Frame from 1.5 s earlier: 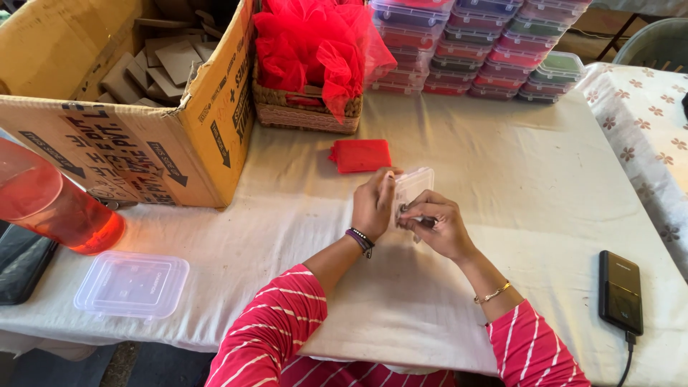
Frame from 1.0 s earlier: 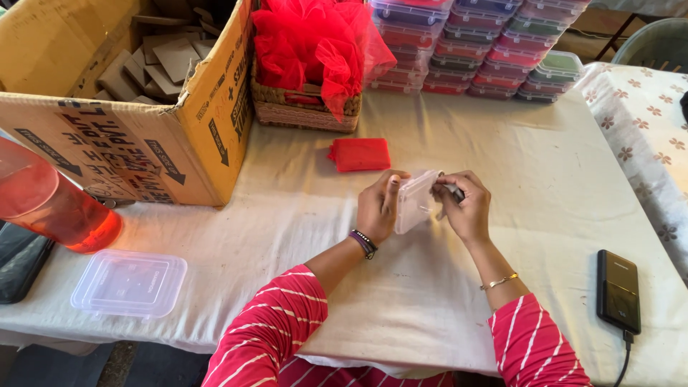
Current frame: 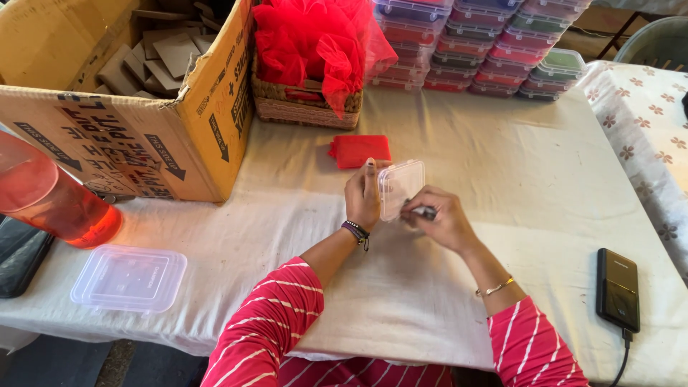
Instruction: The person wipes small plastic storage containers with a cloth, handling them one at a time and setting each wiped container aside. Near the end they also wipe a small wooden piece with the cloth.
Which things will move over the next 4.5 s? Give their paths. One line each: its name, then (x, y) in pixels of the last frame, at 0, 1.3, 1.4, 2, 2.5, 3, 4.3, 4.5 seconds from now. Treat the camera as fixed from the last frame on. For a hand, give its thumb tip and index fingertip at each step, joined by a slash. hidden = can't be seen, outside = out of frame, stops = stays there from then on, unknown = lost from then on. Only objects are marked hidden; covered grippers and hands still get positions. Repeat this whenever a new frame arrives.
small clear hinged plastic container: (400, 189) (411, 205) (409, 206) (394, 188) (392, 186) (411, 207) (398, 187) (403, 187)
white wiping cloth: (411, 216) (432, 191) (426, 192) (417, 201) (409, 205) (414, 198) (399, 215) (394, 221)
left hand: (370, 161)/(388, 167) (389, 172)/(404, 179) (389, 174)/(405, 179) (366, 157)/(383, 162) (361, 156)/(379, 163) (394, 177)/(409, 182) (365, 161)/(383, 166) (372, 164)/(389, 167)
right hand: (407, 216)/(404, 210) (430, 188)/(431, 183) (424, 191)/(425, 185) (422, 196)/(417, 190) (409, 207)/(404, 201) (415, 204)/(411, 200) (400, 213)/(396, 207) (397, 221)/(392, 215)

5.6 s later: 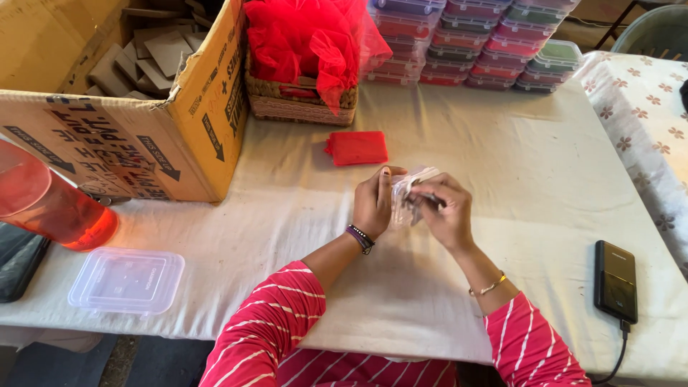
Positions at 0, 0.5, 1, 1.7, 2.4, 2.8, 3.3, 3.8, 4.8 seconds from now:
small clear hinged plastic container: (410, 197) (402, 193) (412, 204) (396, 186) (405, 188) (405, 178) (437, 191) (429, 194) (424, 211)
white wiping cloth: (410, 192) (427, 206) (412, 195) (389, 222) (404, 189) (416, 199) (404, 202) (420, 193) (447, 204)
left hand: (386, 169)/(402, 174) (371, 162)/(391, 169) (392, 172)/(408, 179) (362, 162)/(380, 167) (384, 171)/(404, 173) (414, 203)/(398, 164) (421, 221)/(425, 186) (416, 224)/(420, 205) (405, 224)/(427, 193)
right hand: (415, 195)/(413, 190) (425, 203)/(421, 195) (416, 201)/(412, 194) (394, 221)/(387, 214) (404, 204)/(399, 200) (424, 192)/(419, 185) (412, 207)/(408, 202) (418, 207)/(415, 199) (452, 209)/(447, 196)

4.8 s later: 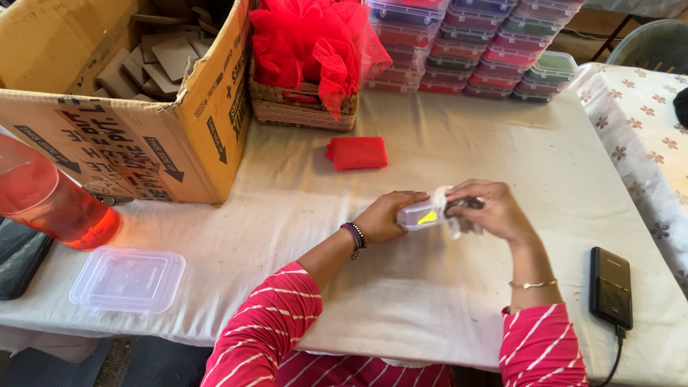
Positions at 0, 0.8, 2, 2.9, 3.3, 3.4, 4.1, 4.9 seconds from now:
small clear hinged plastic container: (424, 213) (422, 211) (423, 209) (419, 175) (432, 186) (421, 171) (421, 180) (414, 187)
white wiping cloth: (447, 206) (412, 219) (457, 208) (460, 168) (467, 173) (444, 182) (452, 178) (434, 198)
left hand: (405, 226)/(427, 195) (422, 234)/(418, 167) (406, 223)/(422, 195) (399, 177)/(396, 173) (442, 231)/(415, 172) (432, 216)/(399, 160) (415, 207)/(413, 175) (401, 211)/(407, 186)
right hand: (451, 212)/(447, 198) (406, 225)/(406, 209) (459, 202)/(451, 189) (432, 192)/(461, 154) (456, 175)/(466, 166) (441, 181)/(443, 168) (455, 177)/(456, 164) (442, 193)/(434, 181)

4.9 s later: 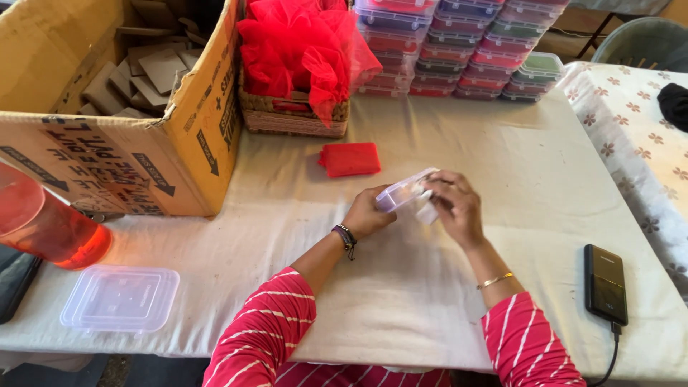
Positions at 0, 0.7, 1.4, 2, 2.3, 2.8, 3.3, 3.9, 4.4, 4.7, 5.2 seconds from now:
small clear hinged plastic container: (406, 190) (410, 191) (404, 194) (412, 195) (415, 187) (417, 189) (424, 183) (418, 185) (387, 175) (408, 185) (408, 179)
white wiping cloth: (426, 201) (437, 183) (425, 189) (443, 185) (445, 182) (441, 200) (448, 196) (444, 216) (455, 213) (455, 168) (407, 209)
left hand: (394, 215)/(400, 190) (396, 215)/(403, 193) (404, 216)/(408, 193) (411, 226)/(412, 185) (410, 212)/(408, 179) (412, 218)/(412, 182) (411, 205)/(387, 150) (411, 208)/(397, 171) (367, 168)/(372, 169) (393, 178)/(400, 174) (402, 183)/(408, 183)
right hand: (434, 196)/(425, 184) (435, 197)/(429, 185) (415, 208)/(411, 195) (446, 179)/(445, 166) (450, 179)/(448, 163) (447, 182)/(448, 160) (445, 190)/(458, 159) (430, 202)/(444, 159) (444, 206)/(448, 182) (455, 178)/(467, 153) (404, 213)/(399, 199)

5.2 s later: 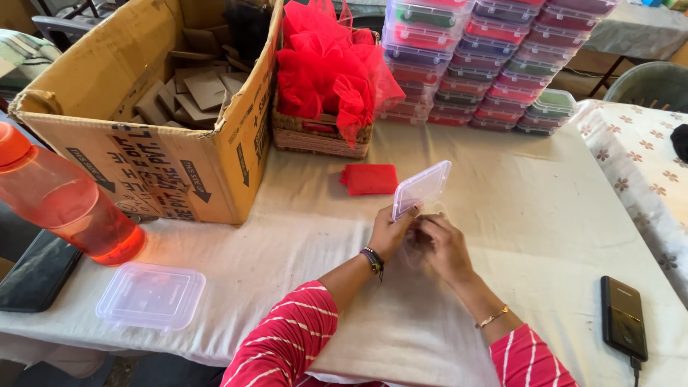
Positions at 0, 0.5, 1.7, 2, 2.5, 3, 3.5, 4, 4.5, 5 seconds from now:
small clear hinged plastic container: (420, 204) (407, 200) (408, 209) (408, 206) (408, 214) (402, 211) (410, 203) (408, 208) (413, 223) (426, 241)
white wiping cloth: (419, 232) (418, 221) (410, 236) (415, 235) (431, 222) (408, 230) (407, 232) (406, 233) (412, 234) (440, 212)
left hand: (415, 207)/(420, 208) (398, 197)/(416, 202) (402, 207)/(413, 213) (403, 205)/(408, 206) (400, 209)/(411, 206) (395, 206)/(406, 202) (405, 208)/(409, 210) (402, 207)/(409, 203) (386, 202)/(407, 201) (408, 216)/(425, 204)
right hand: (417, 236)/(412, 222) (416, 235)/(412, 217) (407, 242)/(407, 236) (424, 233)/(425, 226) (425, 229)/(429, 220) (412, 251)/(402, 231) (403, 255)/(410, 255) (407, 240)/(411, 224) (411, 249)/(408, 237) (441, 222)/(433, 202)

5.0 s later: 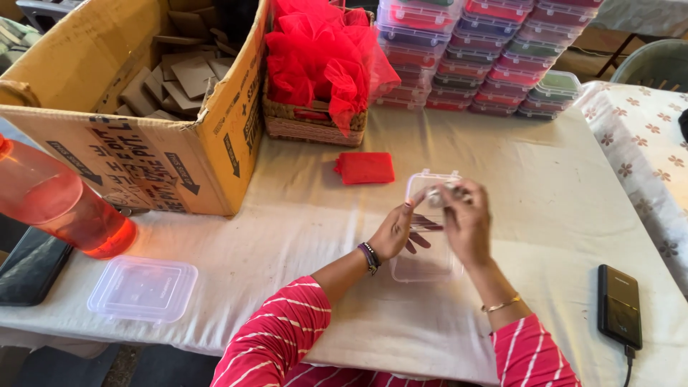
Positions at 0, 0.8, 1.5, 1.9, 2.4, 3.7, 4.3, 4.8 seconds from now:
small clear hinged plastic container: (428, 226) (426, 223) (397, 216) (397, 216) (387, 216) (409, 214) (414, 206) (536, 143)
white wiping cloth: (442, 196) (412, 199) (506, 228) stops
folded red fabric: (365, 168) (365, 168) (359, 172) (358, 166) (354, 158) (410, 212) (415, 203) (538, 140)
left hand: (409, 201)/(426, 188) (404, 204)/(423, 191) (344, 162)/(321, 162) (352, 167)/(333, 158) (347, 157)/(341, 150) (390, 189)/(394, 195) (414, 220)/(393, 193) (394, 238)/(395, 212)
right hand: (443, 205)/(435, 185) (415, 227)/(407, 202) (449, 203)/(456, 186) (420, 221)/(423, 203) (415, 226)/(407, 194) (454, 214)/(442, 210) (416, 231)/(419, 207) (532, 162)/(543, 145)

